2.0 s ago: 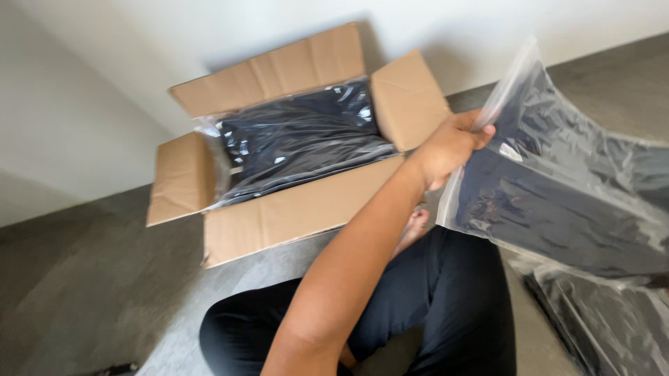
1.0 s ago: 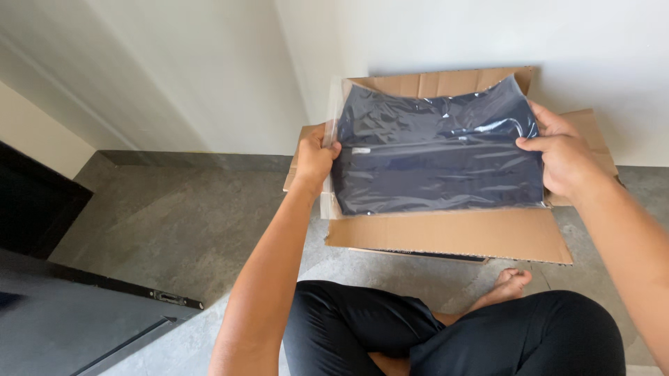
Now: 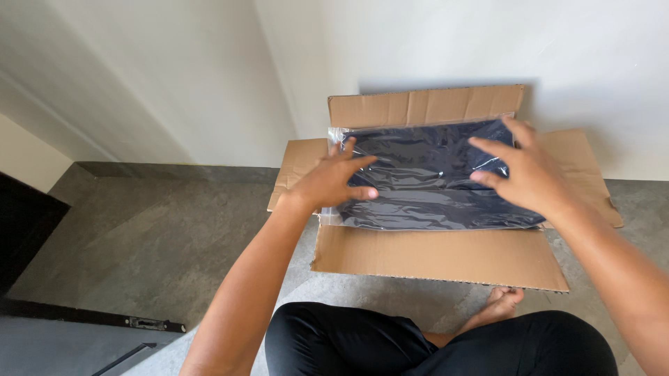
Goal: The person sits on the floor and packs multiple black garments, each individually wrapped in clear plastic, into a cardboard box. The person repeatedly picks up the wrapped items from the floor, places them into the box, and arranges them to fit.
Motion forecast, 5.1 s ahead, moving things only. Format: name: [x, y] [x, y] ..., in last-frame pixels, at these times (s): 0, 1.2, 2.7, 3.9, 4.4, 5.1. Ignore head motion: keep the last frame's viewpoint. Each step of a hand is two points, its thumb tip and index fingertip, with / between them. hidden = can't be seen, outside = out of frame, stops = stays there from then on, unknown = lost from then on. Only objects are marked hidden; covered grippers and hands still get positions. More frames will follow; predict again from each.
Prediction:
navy garment in clear plastic bag: [434, 175] [416, 177] [424, 170] [598, 221] stops
left hand: [376, 195]/[376, 157] [377, 224]/[384, 165] [375, 196]/[377, 195] outside outside outside
right hand: [476, 177]/[472, 141] [431, 225]/[425, 172] [457, 206]/[446, 196] outside outside outside

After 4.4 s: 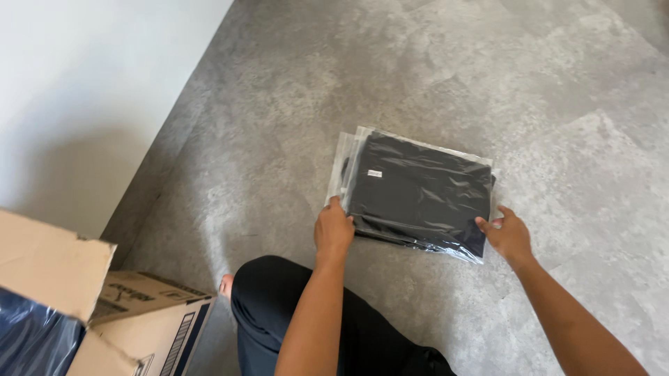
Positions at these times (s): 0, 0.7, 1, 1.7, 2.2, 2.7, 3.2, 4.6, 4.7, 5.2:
black garment in clear plastic bag: [420, 193] [426, 199] [422, 204] [423, 213] [421, 205] [368, 178] [214, 198] outside outside outside
left hand: [350, 219]/[338, 203] [355, 215]/[352, 210] [364, 199]/[359, 205] [347, 201]/[349, 198] [349, 188]/[351, 180] [255, 189]/[265, 169] outside/[20, 228] outside outside outside
right hand: [476, 220]/[500, 210] [476, 214]/[482, 207] [474, 208]/[475, 202] [474, 214]/[471, 200] [474, 204]/[475, 181] [429, 173]/[425, 149] [283, 161]/[261, 133] outside outside outside

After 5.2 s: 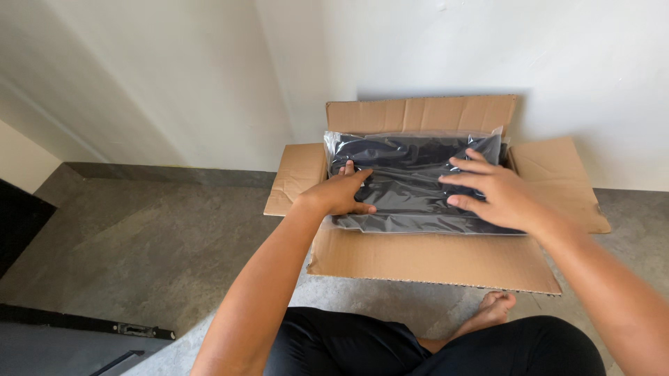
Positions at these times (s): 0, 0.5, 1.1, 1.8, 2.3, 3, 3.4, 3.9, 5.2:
left hand: [374, 212]/[369, 170] [366, 230]/[368, 173] [359, 221]/[370, 173] [362, 221]/[369, 174] [366, 214]/[373, 215] [373, 205]/[380, 201] [419, 208]/[420, 200] outside outside
right hand: [453, 200]/[440, 180] [439, 227]/[432, 176] [439, 225]/[431, 177] [424, 219]/[408, 201] [433, 223]/[417, 203] [500, 214]/[483, 206] [639, 274]/[624, 252] outside outside

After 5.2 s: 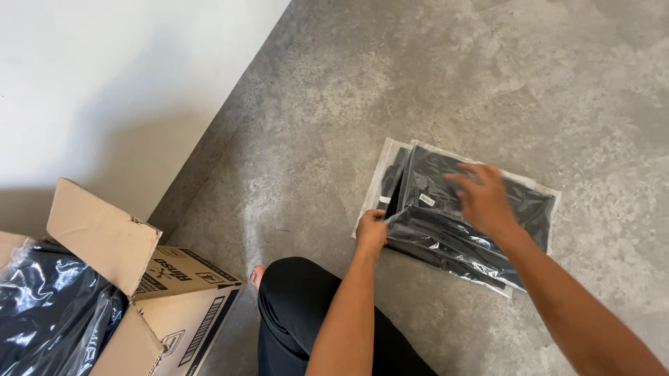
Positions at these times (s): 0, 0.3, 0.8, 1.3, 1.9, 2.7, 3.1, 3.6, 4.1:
left hand: [382, 228]/[383, 214] [382, 225]/[380, 224] [382, 226]/[374, 220] [380, 220]/[385, 222] [382, 222]/[385, 220] [391, 218]/[390, 218] [391, 219]/[390, 222] stops
right hand: [462, 193]/[447, 178] [413, 173]/[403, 173] [406, 161]/[400, 155] [393, 203]/[391, 197] [396, 198]/[399, 193] [398, 202]/[401, 197] [395, 209]/[402, 203] [396, 213]/[396, 207] [391, 218]/[392, 212]

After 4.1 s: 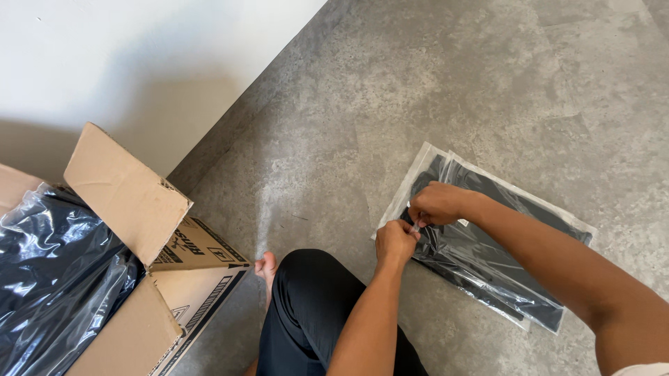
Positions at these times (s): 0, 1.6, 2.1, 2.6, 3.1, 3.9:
black garment in clear plastic bag: [497, 248] [489, 244] [504, 258] [475, 236] [318, 194] [256, 176]
left hand: [417, 236]/[414, 234] [418, 236]/[413, 236] [424, 228]/[426, 229] [377, 208]/[384, 188] [96, 230]/[111, 166] [124, 204]/[98, 170]
right hand: [418, 229]/[420, 224] [524, 214]/[547, 198] [562, 279]/[560, 283] [554, 231]/[533, 241] [460, 157]/[464, 172] [309, 155]/[327, 92]

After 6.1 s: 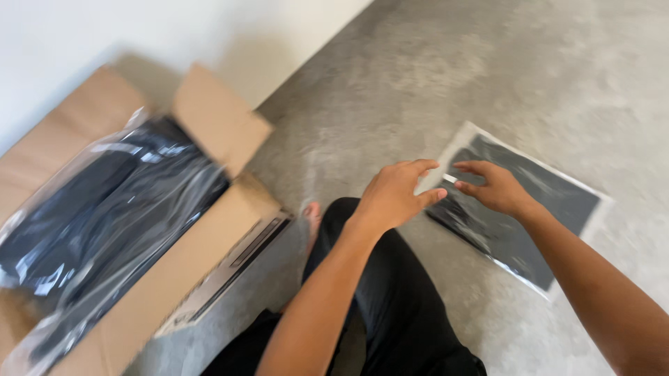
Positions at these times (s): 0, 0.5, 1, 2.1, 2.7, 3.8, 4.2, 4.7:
black garment in clear plastic bag: [517, 209] [517, 209] [518, 217] [513, 225] [507, 220] [518, 220] stops
left hand: [441, 195]/[434, 168] [436, 201]/[418, 187] [434, 199]/[438, 198] [429, 200]/[431, 202] [425, 202]/[429, 205] [451, 193]/[436, 197] [460, 190]/[457, 197] [452, 200]/[455, 188]
right hand: [457, 186]/[458, 168] [555, 260]/[598, 252] [533, 223]/[560, 193] [462, 160]/[464, 155] [481, 144]/[482, 143] [596, 258]/[627, 254] [580, 254]/[588, 253] [574, 250]/[580, 245]

